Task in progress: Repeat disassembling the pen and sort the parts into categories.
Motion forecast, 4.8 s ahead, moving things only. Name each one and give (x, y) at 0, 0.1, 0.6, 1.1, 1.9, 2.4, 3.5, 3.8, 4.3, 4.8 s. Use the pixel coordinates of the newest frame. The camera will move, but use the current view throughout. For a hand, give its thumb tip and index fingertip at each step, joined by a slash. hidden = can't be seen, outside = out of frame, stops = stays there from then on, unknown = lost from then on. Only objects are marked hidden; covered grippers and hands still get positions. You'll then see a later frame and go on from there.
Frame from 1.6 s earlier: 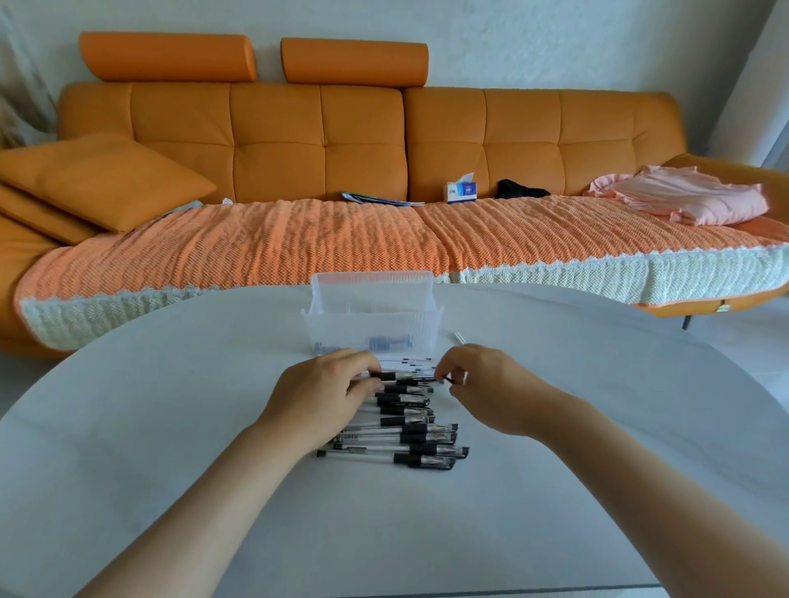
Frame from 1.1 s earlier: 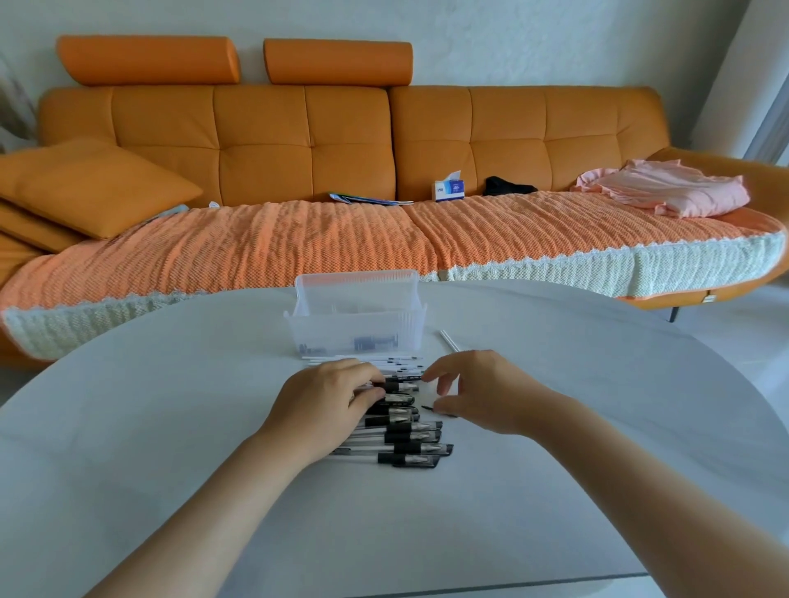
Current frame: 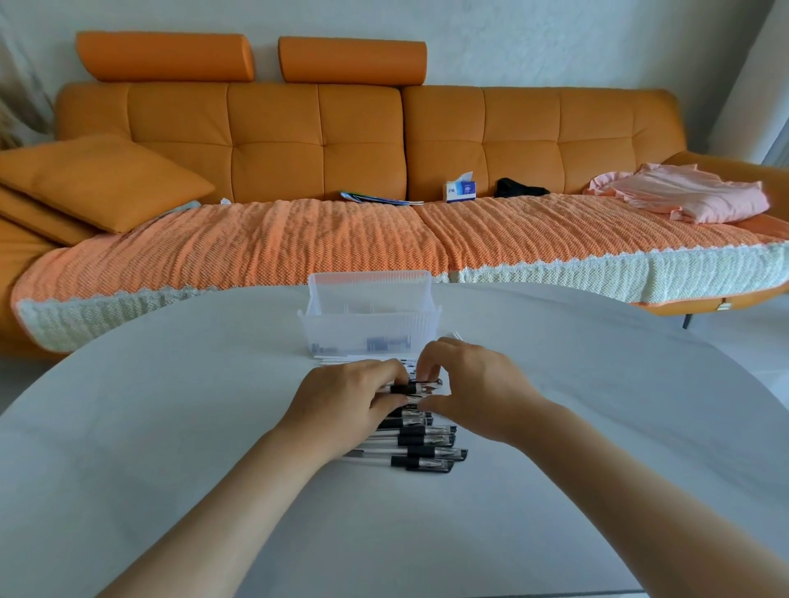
clear pen with black grip: (390, 388) (390, 387) (397, 386) (351, 369) (379, 374) (398, 371) (470, 369) (459, 355) (402, 373) (377, 363)
thin white pen refill: hidden hidden hidden (406, 369) (421, 377) (433, 374) (483, 353) (483, 351) (472, 343) hidden
left hand: (410, 394)/(403, 382) (408, 392)/(403, 382) (406, 385)/(399, 386) (369, 371)/(362, 371) (392, 378)/(394, 374) (405, 381)/(407, 371) (481, 371)/(490, 353) (468, 357)/(476, 345) (411, 372)/(414, 359) (377, 362)/(390, 351)
right hand: (415, 399)/(417, 374) (410, 395)/(408, 367) (411, 387)/(406, 371) (441, 364)/(437, 369) (445, 373)/(445, 371) (450, 364)/(446, 366) (508, 362)/(506, 376) (488, 362)/(488, 363) (466, 369)/(463, 369) (436, 363)/(432, 366)

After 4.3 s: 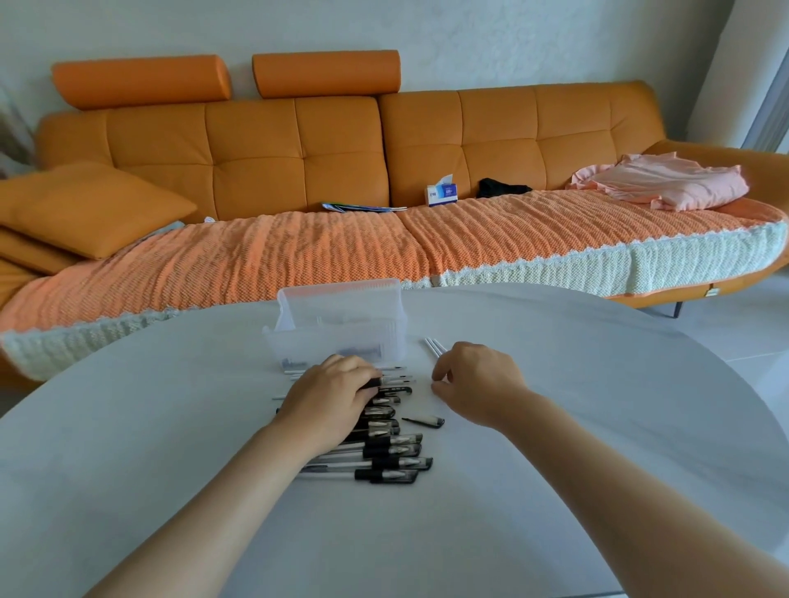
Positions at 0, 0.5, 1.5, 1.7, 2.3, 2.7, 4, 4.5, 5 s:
clear pen with black grip: (369, 383) (344, 375) (353, 374) (334, 362) (320, 367) (319, 368) (353, 395) (358, 394) (372, 383)
thin white pen refill: hidden (392, 377) (382, 376) (378, 365) (373, 359) (372, 362) hidden hidden hidden
left hand: (377, 383)/(381, 369) (343, 374)/(357, 362) (359, 375)/(366, 369) (351, 363)/(353, 354) (333, 364)/(340, 353) (333, 365)/(343, 352) (381, 394)/(377, 385) (376, 390)/(378, 390) (392, 379)/(394, 381)
right hand: (433, 376)/(432, 375) (403, 371)/(401, 375) (395, 369)/(382, 371) (413, 359)/(400, 364) (420, 353)/(406, 360) (416, 354)/(402, 362) (390, 387)/(388, 387) (390, 388)/(391, 400) (432, 380)/(428, 381)

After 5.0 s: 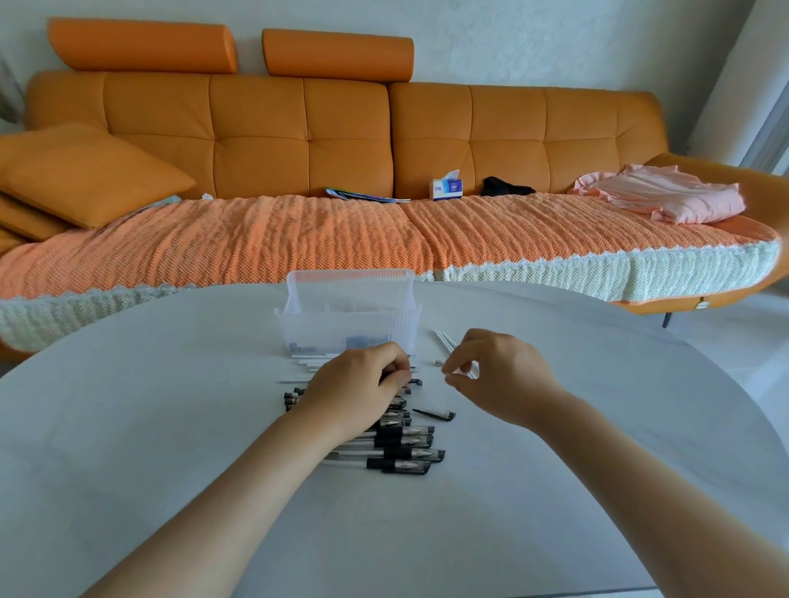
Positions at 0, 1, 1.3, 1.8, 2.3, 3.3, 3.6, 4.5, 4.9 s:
clear pen cap with black clip: (434, 413) (434, 413) (434, 413) (434, 413) (434, 413) (434, 413) (434, 413) (434, 392) (438, 378)
left hand: (408, 369)/(409, 371) (400, 368)/(400, 366) (398, 366)/(396, 363) (402, 373)/(402, 371) (401, 376)/(396, 367) (398, 370)/(403, 365) (398, 371)/(404, 368) (390, 378)/(391, 371) (395, 381)/(395, 374)
right hand: (447, 373)/(443, 373) (437, 355)/(433, 357) (422, 363)/(422, 360) (412, 374)/(413, 368) (409, 370)/(412, 374) (408, 372)/(411, 375) (414, 368)/(412, 375) (434, 390)/(434, 385) (422, 383)/(425, 378)

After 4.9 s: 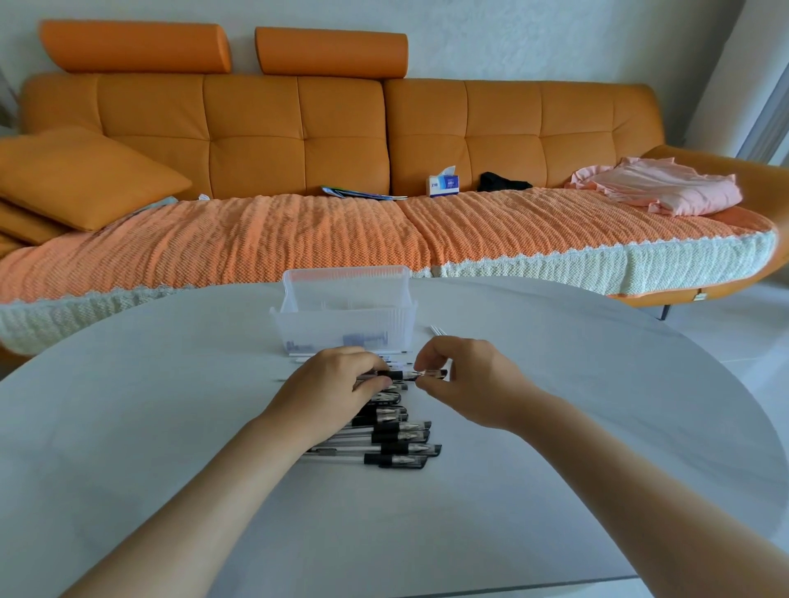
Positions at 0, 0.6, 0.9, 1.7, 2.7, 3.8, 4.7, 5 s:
clear pen with black grip: (381, 374) (387, 374) (374, 362) (357, 306) hidden hidden hidden hidden
clear pen cap with black clip: (433, 374) (422, 367) (417, 363) hidden hidden hidden hidden hidden
thin white pen refill: (440, 339) (440, 339) (440, 339) (440, 339) (452, 350) (483, 368) (502, 352) (506, 349)
left hand: (390, 377)/(391, 370) (385, 378)/(395, 370) (377, 358)/(376, 353) (321, 338)/(319, 291) (398, 371)/(402, 351) (482, 362)/(492, 365) (493, 346)/(496, 349) (498, 344)/(500, 347)
right hand: (418, 378)/(420, 373) (406, 372)/(417, 390) (404, 360)/(394, 367) (371, 295)/(356, 301) (457, 342)/(444, 344) (514, 366)/(512, 370) (517, 351)/(516, 353) (519, 351)/(519, 353)

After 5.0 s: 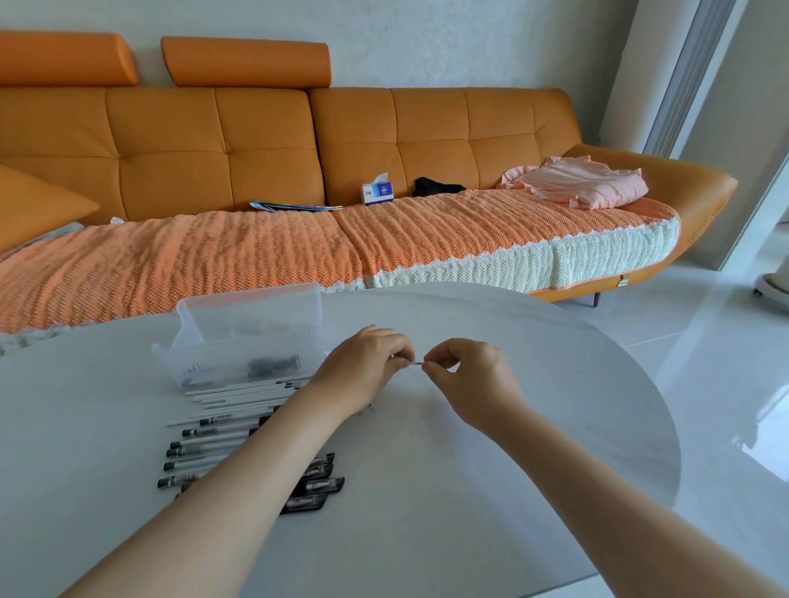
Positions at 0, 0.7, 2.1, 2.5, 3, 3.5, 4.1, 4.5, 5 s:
thin white pen refill: (413, 363) (389, 383) hidden hidden hidden (344, 365) stops
clear pen with black grip: hidden hidden (259, 412) (262, 414) (254, 400) (254, 410) (248, 409) (243, 407) (262, 416)
clear pen cap with black clip: hidden hidden (319, 396) (320, 402) (304, 388) hidden hidden hidden (329, 427)
left hand: (408, 357)/(411, 360) (385, 374)/(397, 363) (239, 419)/(251, 402) (245, 414)/(255, 401) (258, 402)/(260, 392) (268, 413)/(270, 401) (261, 412)/(262, 403) (249, 408)/(252, 398) (269, 417)/(270, 410)
right hand: (428, 362)/(428, 365) (403, 383)/(412, 391) (306, 393)/(301, 386) (301, 395)/(298, 394) (284, 389)/(281, 379) (278, 405)/(286, 415) (268, 405)/(281, 408) (313, 419)/(310, 412) (297, 402)/(296, 404)

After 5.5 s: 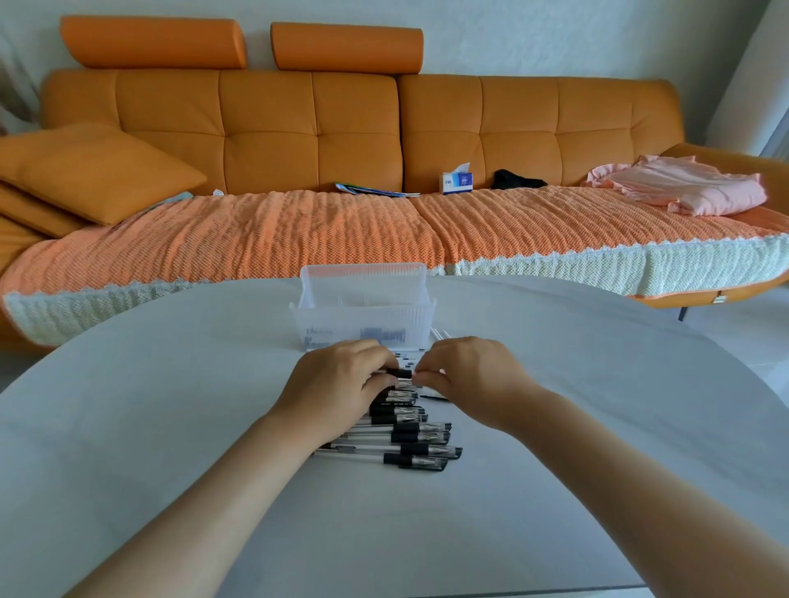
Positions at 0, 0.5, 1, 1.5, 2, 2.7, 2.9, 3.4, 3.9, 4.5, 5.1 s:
clear pen with black grip: (392, 372) (393, 376) (375, 365) (358, 356) (380, 366) (420, 373) (417, 373) (381, 355) (357, 361) (352, 349) (366, 355)
thin white pen refill: hidden hidden (414, 365) (409, 363) (429, 367) (481, 345) (470, 349) (450, 337) hidden hidden hidden
left hand: (396, 377)/(395, 372) (398, 372)/(396, 371) (375, 368)/(379, 360) (373, 359)/(379, 345) (377, 371)/(396, 357) (432, 372)/(434, 364) (433, 373)/(432, 369) (404, 358)/(393, 352) (368, 359)/(357, 362) (364, 349)/(364, 339) (372, 358)/(373, 355)
right hand: (413, 370)/(420, 379) (414, 372)/(416, 375) (434, 364)/(438, 366) (441, 357)/(443, 360) (448, 347)/(448, 350) (514, 366)/(511, 371) (498, 360)/(498, 369) (436, 371)/(434, 370) (428, 344)/(421, 344) (431, 340)/(431, 344) (427, 344)/(414, 341)

